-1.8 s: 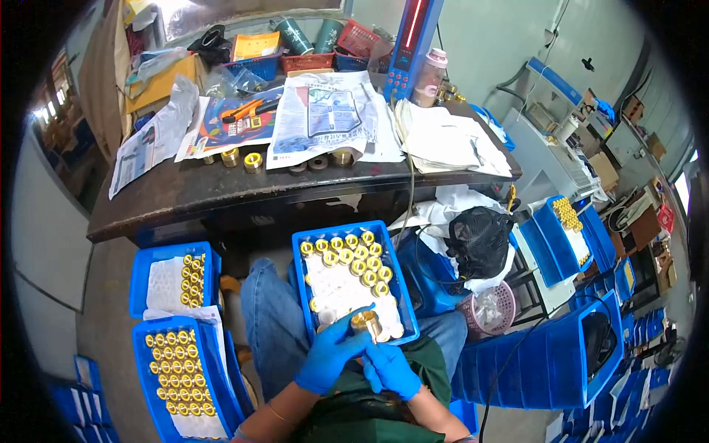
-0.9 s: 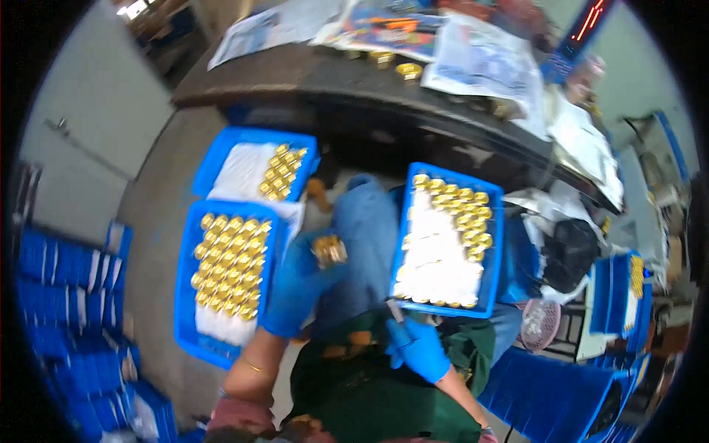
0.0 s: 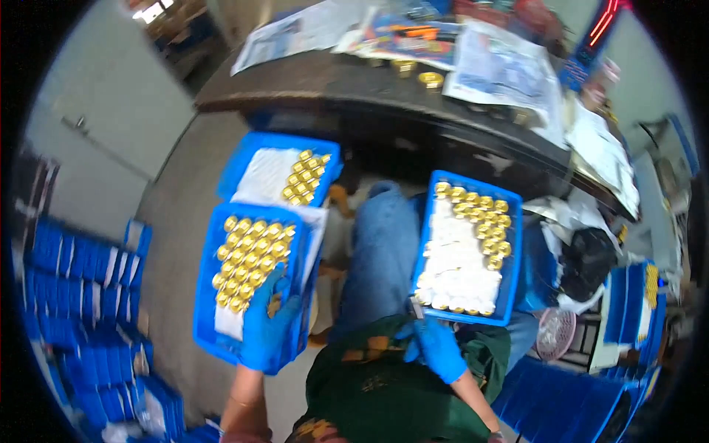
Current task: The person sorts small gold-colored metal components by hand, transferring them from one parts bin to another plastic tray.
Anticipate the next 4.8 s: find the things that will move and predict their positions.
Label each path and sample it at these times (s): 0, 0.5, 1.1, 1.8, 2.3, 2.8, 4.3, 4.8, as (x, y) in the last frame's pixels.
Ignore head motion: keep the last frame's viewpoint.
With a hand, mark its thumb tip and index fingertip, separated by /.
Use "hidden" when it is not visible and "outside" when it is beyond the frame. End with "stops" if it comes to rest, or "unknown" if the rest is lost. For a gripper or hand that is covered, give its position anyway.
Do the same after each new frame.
pink flip-top water bottle: (599, 85) (599, 85) (599, 85) (599, 85) (596, 90) (591, 90) (448, 341) (442, 365)
metal gauge probe with black handle: (418, 309) (431, 297) (443, 284) (448, 280) stops
left hand: (302, 301)/(289, 274) (445, 273)/(458, 289) (482, 231)/(487, 214) (419, 221)/(418, 213) (427, 223)/(430, 208) (486, 209)/(445, 137) (470, 347)/(483, 301) (445, 321)/(467, 309)
right hand: (412, 326)/(404, 330) (413, 334)/(409, 336) (456, 309)/(458, 295) (617, 117)/(628, 103) (600, 76)/(618, 73) (587, 85)/(602, 49) (470, 373)/(502, 345) (495, 440)/(487, 384)

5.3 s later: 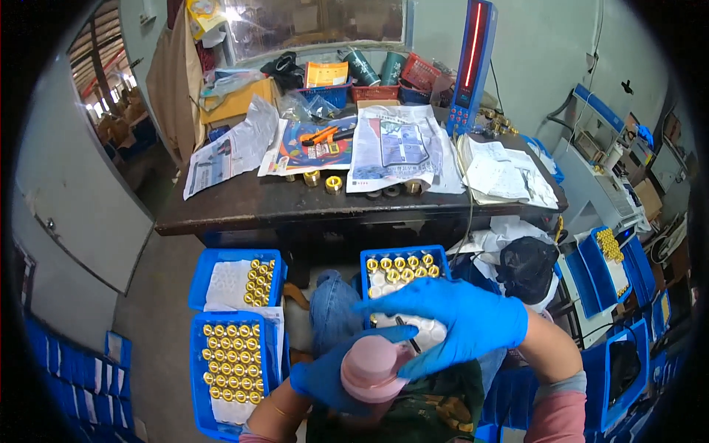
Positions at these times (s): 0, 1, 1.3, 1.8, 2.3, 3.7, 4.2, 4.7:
pink flip-top water bottle: (373, 374) (347, 322) (371, 369) (395, 354) (429, 320) hidden (649, 260) hidden
left hand: (381, 374)/(395, 347) (384, 350)/(332, 266) (388, 353)/(369, 330) (446, 436)/outside outside unknown
right hand: (404, 374)/(368, 315) outside outside/(445, 439) (407, 397)/(402, 354) (476, 312)/(417, 263) (649, 239)/(573, 156) (598, 245)/(572, 143) unknown

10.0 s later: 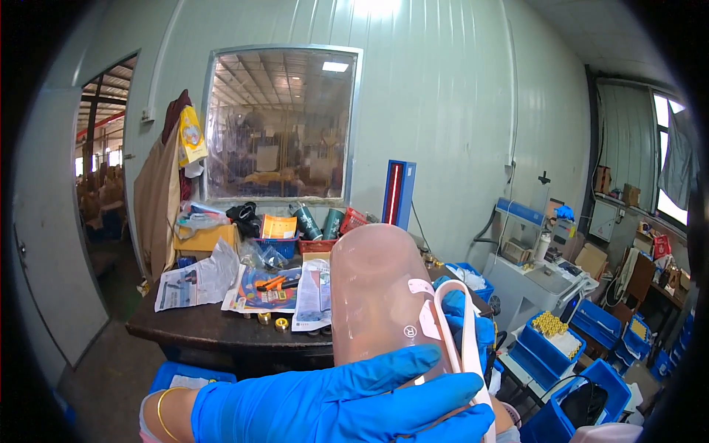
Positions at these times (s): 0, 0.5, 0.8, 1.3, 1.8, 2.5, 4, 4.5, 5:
pink flip-top water bottle: (389, 323) (354, 400) (352, 425) (343, 437) outside (330, 391) (214, 289) stops
left hand: outside (385, 433)/(368, 398) (355, 412)/(343, 409) (352, 442)/(336, 386) outside/(370, 402) (348, 398)/(312, 349) outside outside outside
right hand: (422, 319)/(399, 291) (370, 398)/(357, 387) (379, 391)/(370, 363) (347, 425)/(316, 375) (366, 437)/(341, 405) (321, 373)/(348, 378) outside outside outside

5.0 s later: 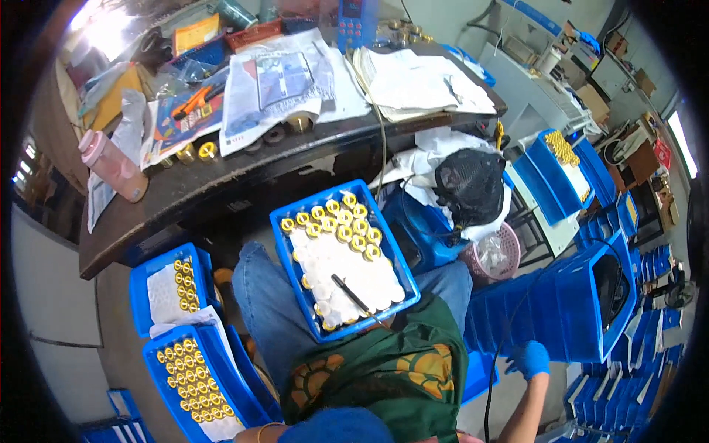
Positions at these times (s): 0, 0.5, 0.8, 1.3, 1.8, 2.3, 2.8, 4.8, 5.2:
metal gauge probe with black handle: (350, 293) (350, 293) (350, 293) (350, 293) (350, 293) (350, 293) (350, 293) (352, 284) (342, 309)
round brass fitting: (314, 229) (314, 229) (314, 229) (314, 229) (314, 229) (314, 229) (314, 229) (317, 241) (330, 271)
right hand: (511, 355)/(516, 360) (499, 290)/(501, 300) (485, 288)/(487, 303) (480, 284)/(473, 299) (472, 284)/(470, 291) (467, 286)/(468, 283) (472, 279)/(469, 292) (361, 299)/(359, 305) (353, 317)/(351, 331)

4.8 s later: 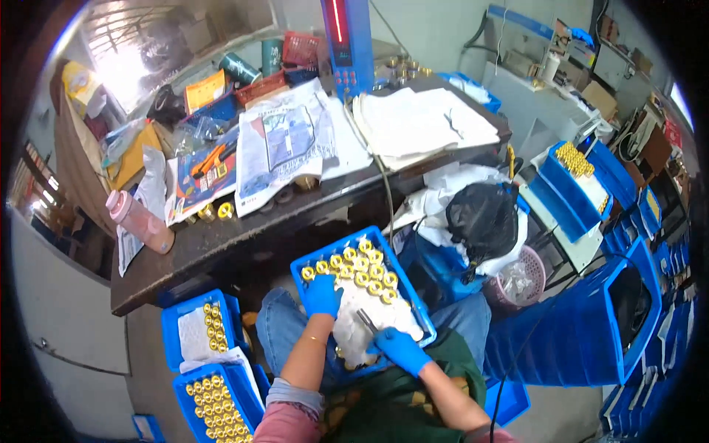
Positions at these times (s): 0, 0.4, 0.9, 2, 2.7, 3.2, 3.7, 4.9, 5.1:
metal gauge probe with black handle: (368, 324) (356, 350) (333, 363) hidden (323, 375) (333, 368) (325, 395) (392, 322) (391, 322)
round brass fitting: (336, 285) (346, 313) (321, 350) (351, 376) (225, 440) outside outside hidden hidden
left hand: (344, 291)/(336, 280) (347, 314)/(349, 305) (330, 347)/(330, 323) (353, 393)/(341, 349) (238, 438)/(210, 422) (225, 433)/(214, 412) (224, 368)/(259, 331) (327, 283)/(323, 269) (322, 277)/(318, 263)
right hand: (377, 338)/(376, 344) (368, 356)/(367, 369) (347, 375)/(347, 382) (356, 387)/(356, 374) (358, 372)/(362, 384) (365, 367)/(371, 382) (345, 407)/(350, 392) (388, 332)/(394, 333) (386, 333)/(393, 336)

